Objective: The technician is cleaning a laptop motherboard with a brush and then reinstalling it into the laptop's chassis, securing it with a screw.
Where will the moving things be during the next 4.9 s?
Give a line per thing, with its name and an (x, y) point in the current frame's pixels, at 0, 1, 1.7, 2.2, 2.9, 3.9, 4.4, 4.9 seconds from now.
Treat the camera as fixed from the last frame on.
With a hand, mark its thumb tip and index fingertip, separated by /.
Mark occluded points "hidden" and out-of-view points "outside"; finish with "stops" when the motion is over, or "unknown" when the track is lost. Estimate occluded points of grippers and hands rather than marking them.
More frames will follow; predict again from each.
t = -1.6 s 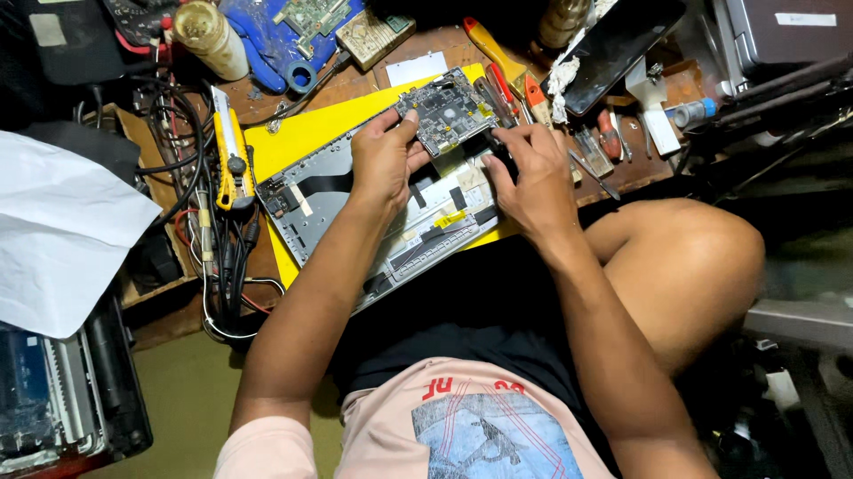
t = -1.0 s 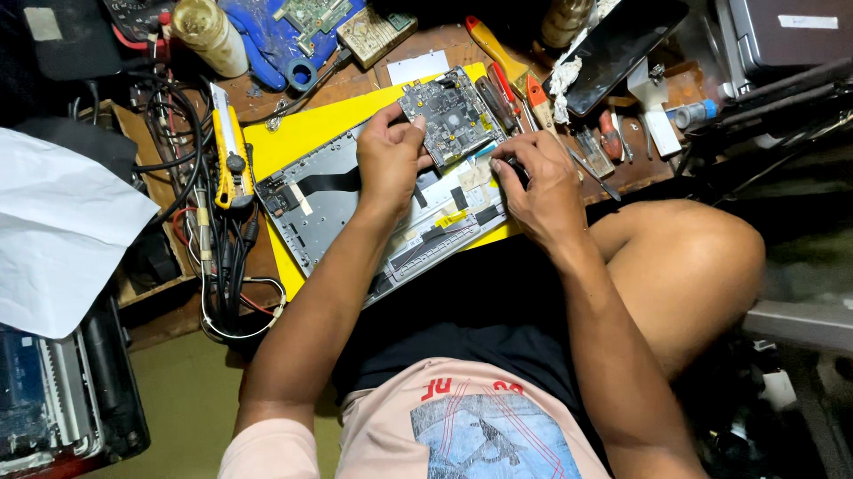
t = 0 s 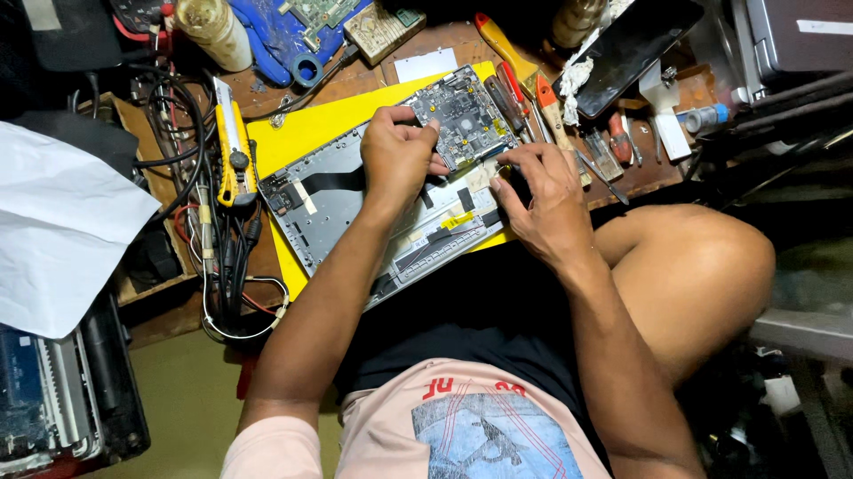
left hand: (432, 120)/(412, 114) (459, 153)/(413, 104) (432, 121)/(417, 107) (433, 115)/(425, 111) (427, 127)/(416, 122) (427, 134)/(418, 131) (404, 108)/(407, 88) (421, 119)/(419, 90)
right hand: (497, 178)/(500, 159) (471, 167)/(505, 158) (472, 169)/(504, 163) (481, 158)/(505, 159) (489, 160)/(501, 163) (446, 183)/(469, 132) (460, 159)/(471, 125) (465, 161)/(473, 128)

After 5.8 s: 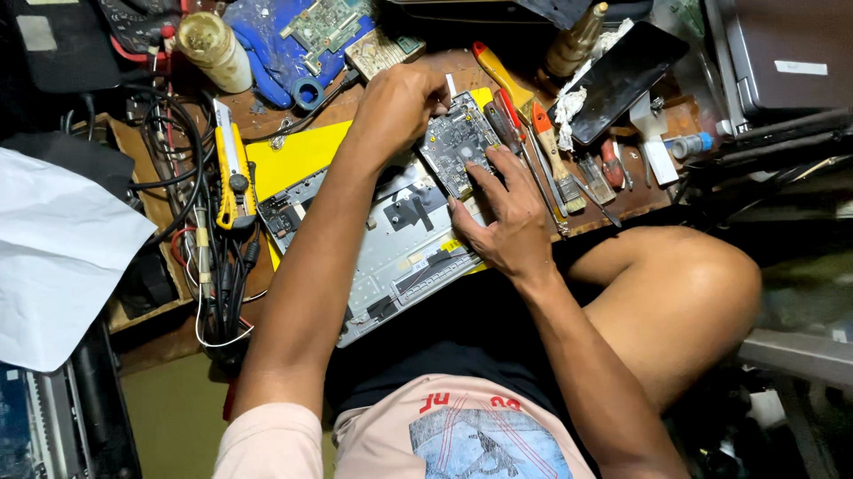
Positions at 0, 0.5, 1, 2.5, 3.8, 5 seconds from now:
left hand: (426, 99)/(441, 106) (419, 104)/(427, 112) (427, 92)/(425, 102) (467, 193)/(410, 109) (479, 189)/(419, 103) (469, 193)/(422, 121)
right hand: (455, 198)/(469, 164) (455, 199)/(471, 166) (455, 194)/(472, 165) (499, 193)/(515, 167) (477, 194)/(489, 195) (482, 192)/(489, 192)

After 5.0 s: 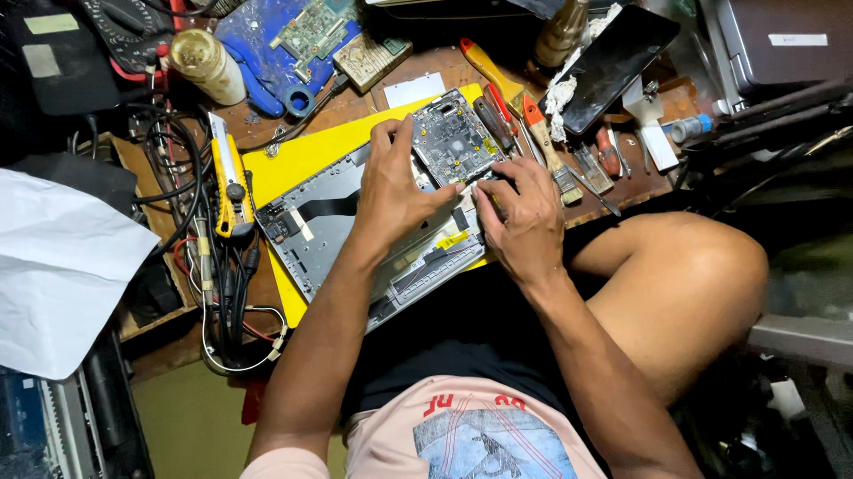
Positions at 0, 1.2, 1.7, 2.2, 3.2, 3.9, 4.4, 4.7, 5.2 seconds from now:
left hand: (461, 189)/(411, 120) (458, 186)/(425, 132) (459, 182)/(424, 130) (454, 172)/(438, 140) (424, 173)/(417, 169) (436, 172)/(428, 154) (456, 194)/(425, 153) stops
right hand: (474, 188)/(482, 188) (475, 190)/(480, 172) (469, 165)/(480, 149) (486, 177)/(493, 157) (477, 176)/(495, 167) (479, 185)/(490, 179) (471, 188)/(495, 169) (474, 181)/(493, 173) (487, 179)/(490, 163)

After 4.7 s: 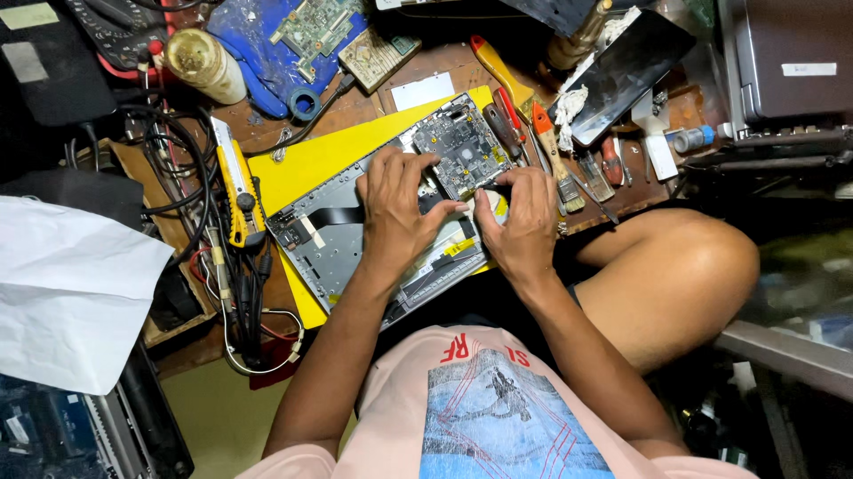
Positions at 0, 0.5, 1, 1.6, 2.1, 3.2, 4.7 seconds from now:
left hand: (464, 205)/(434, 161) (464, 207)/(434, 163) (465, 208)/(434, 168) (462, 197)/(436, 170) (461, 191)/(446, 163) (475, 199)/(482, 176) (455, 189)/(436, 150)
right hand: (481, 191)/(500, 184) (494, 189)/(498, 174) (482, 197)/(499, 198) (487, 192)/(492, 178) (488, 196)/(494, 177) (499, 174)/(503, 179) (515, 183)/(511, 161)

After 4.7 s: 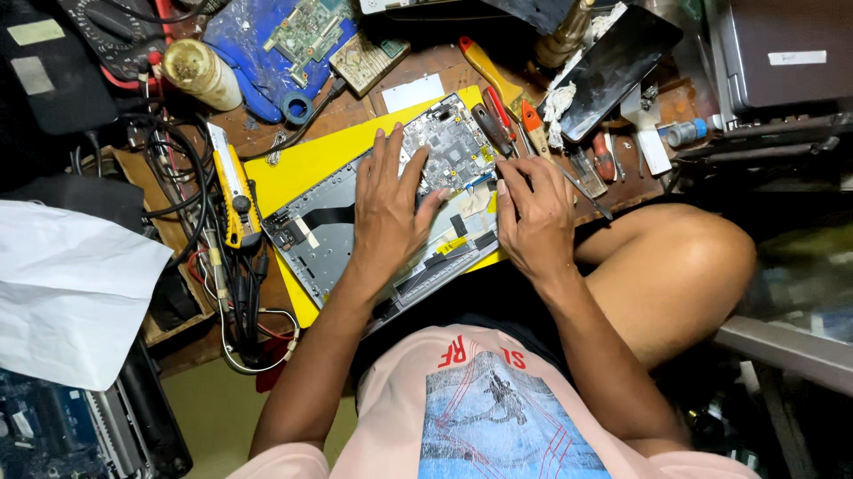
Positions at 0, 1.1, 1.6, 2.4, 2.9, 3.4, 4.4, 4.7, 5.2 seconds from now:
long red-handled screwdriver: (510, 132) (510, 133) (520, 120) (590, 132) (571, 141) (580, 154) (574, 183) (573, 184) (601, 151)
left hand: (444, 188)/(425, 150) (446, 201)/(438, 175) (426, 193)/(427, 167) (458, 197)/(451, 172) (441, 187)/(445, 179) (432, 180)/(437, 181) (424, 173)/(427, 170) (425, 174)/(425, 170) (423, 171)/(426, 145)
right hand: (503, 181)/(498, 159) (531, 193)/(541, 190) (567, 170)/(560, 167) (511, 155)/(523, 149) (502, 160)/(514, 155) (505, 165)/(519, 160) (498, 175)/(512, 172) (496, 175)/(512, 174) (528, 144)/(530, 143)

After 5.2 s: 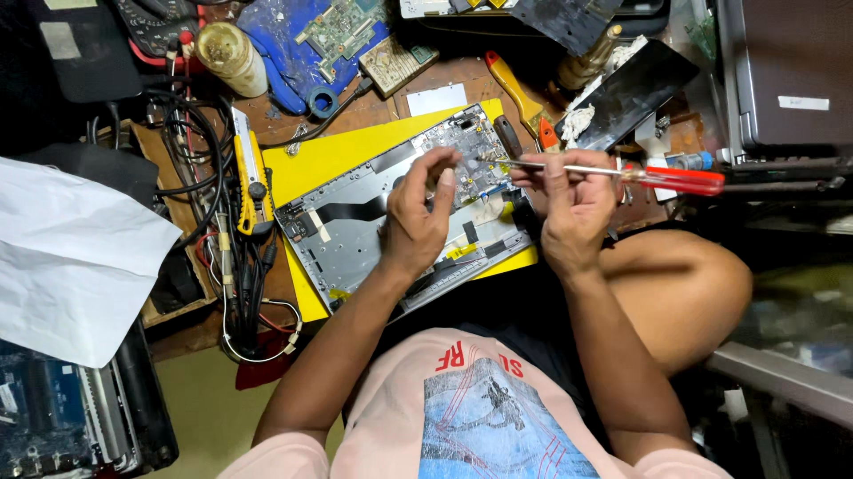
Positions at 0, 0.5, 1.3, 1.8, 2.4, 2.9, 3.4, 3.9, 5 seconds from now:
long red-handled screwdriver: (620, 173) (570, 68) (599, 88) (603, 85) (589, 90) (599, 87) (584, 107) (569, 156) (587, 151)
left hand: (447, 175)/(452, 151) (480, 184)/(472, 151) (470, 177)/(468, 159) (475, 176)/(467, 139) (473, 173)/(476, 148) (473, 174)/(475, 149) (473, 174)/(476, 149) (494, 175)/(493, 149) (522, 182)/(564, 167)
right hand: (553, 159)/(554, 158) (521, 89)/(519, 91) (536, 98)/(542, 101) (542, 93)/(546, 96) (532, 109)/(537, 107) (546, 117)/(552, 121) (543, 149)/(581, 168) (529, 152)/(557, 173) (585, 152)/(581, 121)

